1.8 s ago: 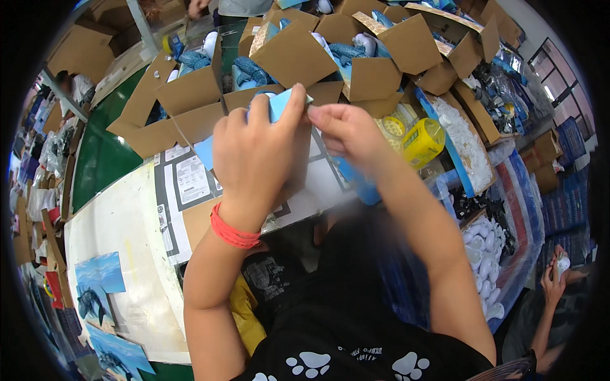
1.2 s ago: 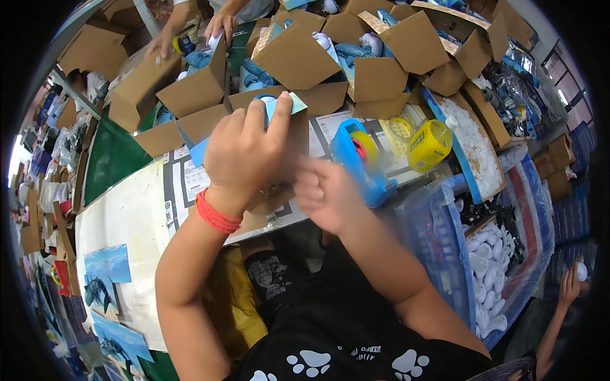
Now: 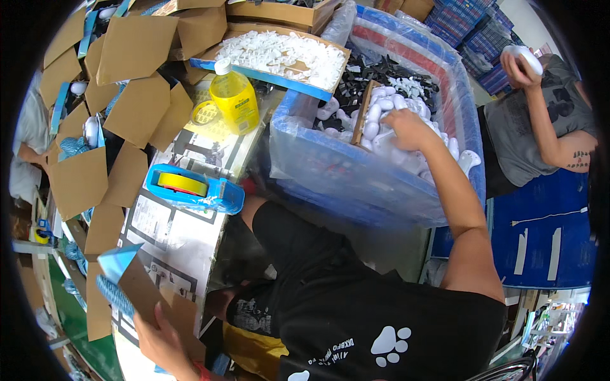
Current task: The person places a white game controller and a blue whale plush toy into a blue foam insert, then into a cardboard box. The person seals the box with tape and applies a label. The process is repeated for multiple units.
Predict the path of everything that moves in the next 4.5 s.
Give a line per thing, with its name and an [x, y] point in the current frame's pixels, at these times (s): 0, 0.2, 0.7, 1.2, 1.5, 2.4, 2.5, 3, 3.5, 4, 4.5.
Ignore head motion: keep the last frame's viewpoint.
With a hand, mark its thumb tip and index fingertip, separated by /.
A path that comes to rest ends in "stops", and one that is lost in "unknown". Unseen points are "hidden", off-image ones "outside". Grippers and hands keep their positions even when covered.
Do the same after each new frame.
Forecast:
blue cardboard insert with whale shark toy: [143, 300] [148, 280] [152, 292] [152, 292] [152, 292] [152, 292] [152, 292] [152, 292] [152, 292] [166, 297] [177, 302]
white game controller: [389, 143] [384, 142] [289, 220] [209, 310] [227, 302] [200, 300] [197, 303] [184, 306] [117, 272] [147, 255] [156, 261]
small white plastic fastener: hidden hidden hidden hidden hidden [208, 299] [208, 304] [212, 318] hidden hidden hidden
left hand: [158, 307]/[137, 305] [161, 273]/[147, 263] [287, 277]/[241, 198] [209, 318]/[168, 291] [239, 318]/[236, 308] [217, 300]/[218, 292] [215, 306]/[217, 297] [213, 320]/[210, 313] [126, 269]/[106, 245] [151, 259]/[145, 241] [156, 254]/[148, 228]
right hand: [387, 135]/[378, 122] [394, 152]/[383, 132] [305, 202]/[287, 197] [301, 74]/[304, 68] [305, 72]/[307, 69] [227, 295]/[211, 298] [228, 301]/[211, 304] [224, 322]/[187, 313] [176, 267]/[179, 264] [190, 272]/[195, 271] [188, 270]/[184, 264]

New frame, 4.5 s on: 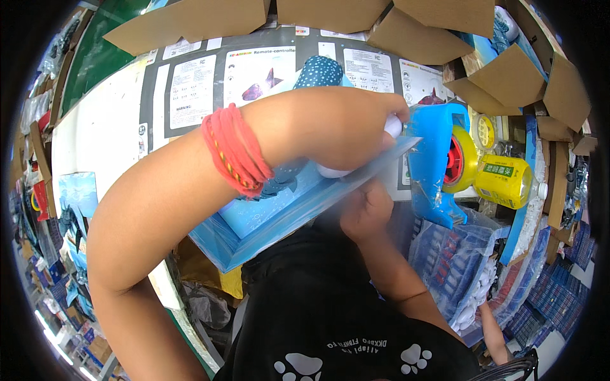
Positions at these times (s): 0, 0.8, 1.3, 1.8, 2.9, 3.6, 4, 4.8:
white game controller: [362, 150] [361, 150] [366, 156] [357, 159] [355, 162] [355, 165] [356, 162] [357, 157]
left hand: [370, 144]/[398, 117] [389, 137]/[396, 112] [385, 145]/[402, 118] [388, 149]/[399, 123] [388, 148]/[395, 121] [386, 147]/[396, 125] [385, 146]/[399, 122] [382, 151]/[398, 125]
right hand: [342, 183]/[346, 172] [356, 164]/[337, 173] [355, 175]/[336, 186] [355, 182]/[353, 176] [356, 186]/[357, 176] [342, 193]/[352, 177] [349, 187]/[352, 174] [345, 189]/[338, 186]

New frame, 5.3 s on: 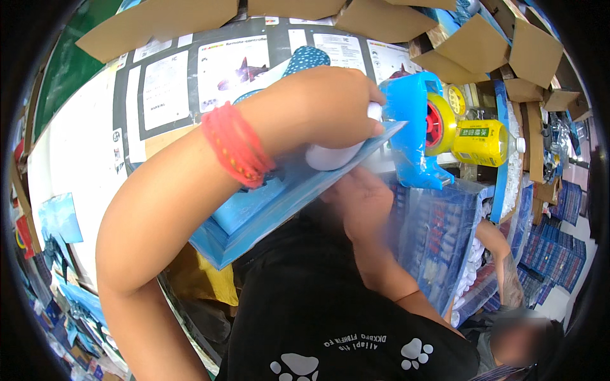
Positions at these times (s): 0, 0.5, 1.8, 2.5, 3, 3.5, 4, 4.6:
blue cardboard insert with whale shark toy: [286, 176] [290, 177] [280, 163] [277, 169] [261, 151] [258, 145] [253, 140] [254, 149]
white game controller: [341, 143] [342, 146] [341, 135] [338, 137] [332, 127] [328, 120] [340, 114] [348, 117]
left hand: [370, 125]/[375, 97] [377, 129]/[376, 100] [370, 126]/[374, 97] [369, 122]/[370, 94] [362, 120]/[361, 92] [351, 114]/[352, 91] [339, 149]/[358, 94] [358, 145]/[355, 87]
right hand: [339, 169]/[330, 166] [339, 176]/[339, 168] [337, 163]/[328, 167] [333, 167]/[332, 172] [320, 166]/[317, 169] [322, 164]/[323, 163] [526, 166]/[520, 164] [498, 147]/[501, 149]

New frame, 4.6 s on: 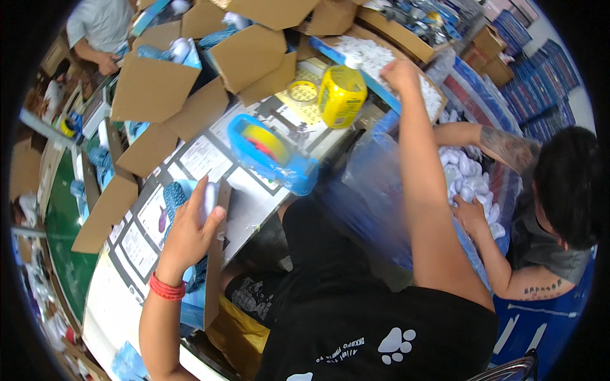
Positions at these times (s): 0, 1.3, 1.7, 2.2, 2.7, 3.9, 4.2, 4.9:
blue cardboard insert with whale shark toy: [195, 252] [185, 244] [185, 244] [185, 244] [185, 244] [195, 249] [200, 251] [203, 257]
white game controller: [207, 202] [202, 211] [202, 211] [202, 211] [202, 211] [218, 213] [223, 210] [227, 213]
small white plastic fastener: hidden [243, 233] [240, 228] [252, 251] [251, 239] hidden hidden hidden
left hand: [222, 212]/[203, 180] [236, 237]/[241, 224] [237, 229]/[238, 221] [243, 252]/[245, 253] [236, 241]/[234, 239] [217, 211]/[214, 199] [224, 210]/[220, 200] [238, 232]/[213, 193]
right hand: [378, 74]/[384, 72] [250, 244]/[235, 223] [248, 245]/[232, 219] [248, 263]/[227, 233] [255, 247]/[249, 233] [238, 222]/[248, 217] [243, 217]/[252, 214] [247, 211]/[250, 215]

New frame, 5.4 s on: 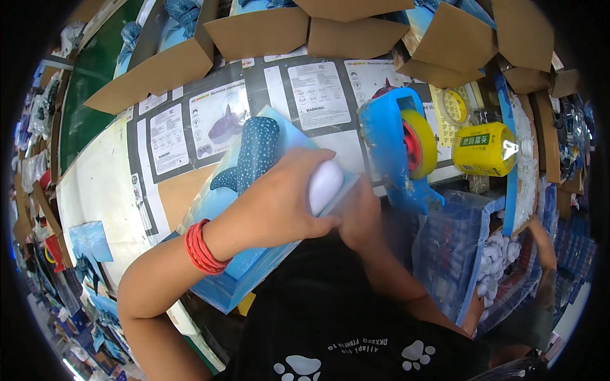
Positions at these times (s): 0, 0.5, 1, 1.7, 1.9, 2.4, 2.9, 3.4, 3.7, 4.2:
blue cardboard insert with whale shark toy: [250, 205] [253, 203] [253, 201] [255, 210] [261, 213] [285, 183] [278, 179] [272, 179] [247, 181] [227, 203]
white game controller: [324, 187] [324, 187] [322, 186] [319, 185] [329, 175] [329, 167] [332, 171] [332, 168] [341, 174] [302, 174]
left hand: [330, 222]/[329, 154] [329, 224]/[331, 157] [328, 223]/[332, 157] [331, 211]/[338, 166] [345, 206]/[341, 164] [356, 190]/[356, 152] [352, 209]/[361, 158] [349, 203]/[356, 156] [339, 218]/[342, 157] [211, 284]/[215, 277]
right hand: [345, 183]/[339, 188] [347, 181]/[341, 192] [344, 181]/[340, 187] [347, 188]/[350, 178] [360, 182]/[361, 174] [374, 154]/[366, 152] [367, 164]/[362, 182] [359, 169]/[372, 181] [352, 173]/[359, 181] [302, 204]/[308, 176]

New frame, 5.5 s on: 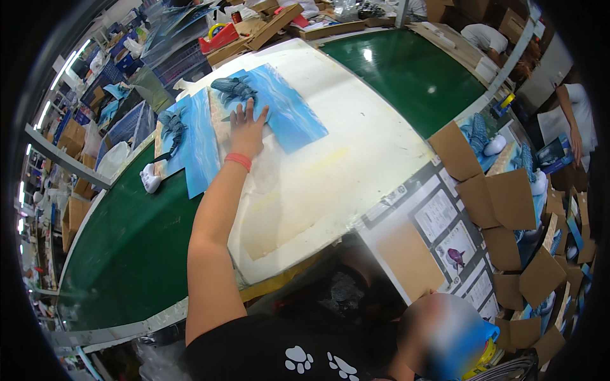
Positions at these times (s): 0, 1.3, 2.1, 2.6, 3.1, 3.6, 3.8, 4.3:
blue cardboard insert with whale shark toy: [262, 105] [477, 246] [465, 237] [464, 247] [473, 255] [505, 318] [502, 308] [460, 284]
blue cardboard insert with whale shark toy: [186, 138] [186, 138] [187, 137] [215, 126] stops
white game controller: [150, 178] [150, 178] [150, 178] [161, 169] [172, 177] [410, 238] [408, 235] hidden
left hand: [254, 127]/[263, 105] [384, 243]/[388, 217] [217, 149]/[200, 152] [183, 146]/[173, 142] [168, 183]/[169, 168] [394, 232]/[404, 226] [387, 243]/[397, 229] [412, 328]/[425, 336]
right hand: [434, 294]/[429, 291] [487, 330]/[499, 314] [481, 320]/[488, 307] [482, 320]/[488, 307] [485, 327]/[490, 316] outside outside/[483, 376] [467, 331]/[468, 314]

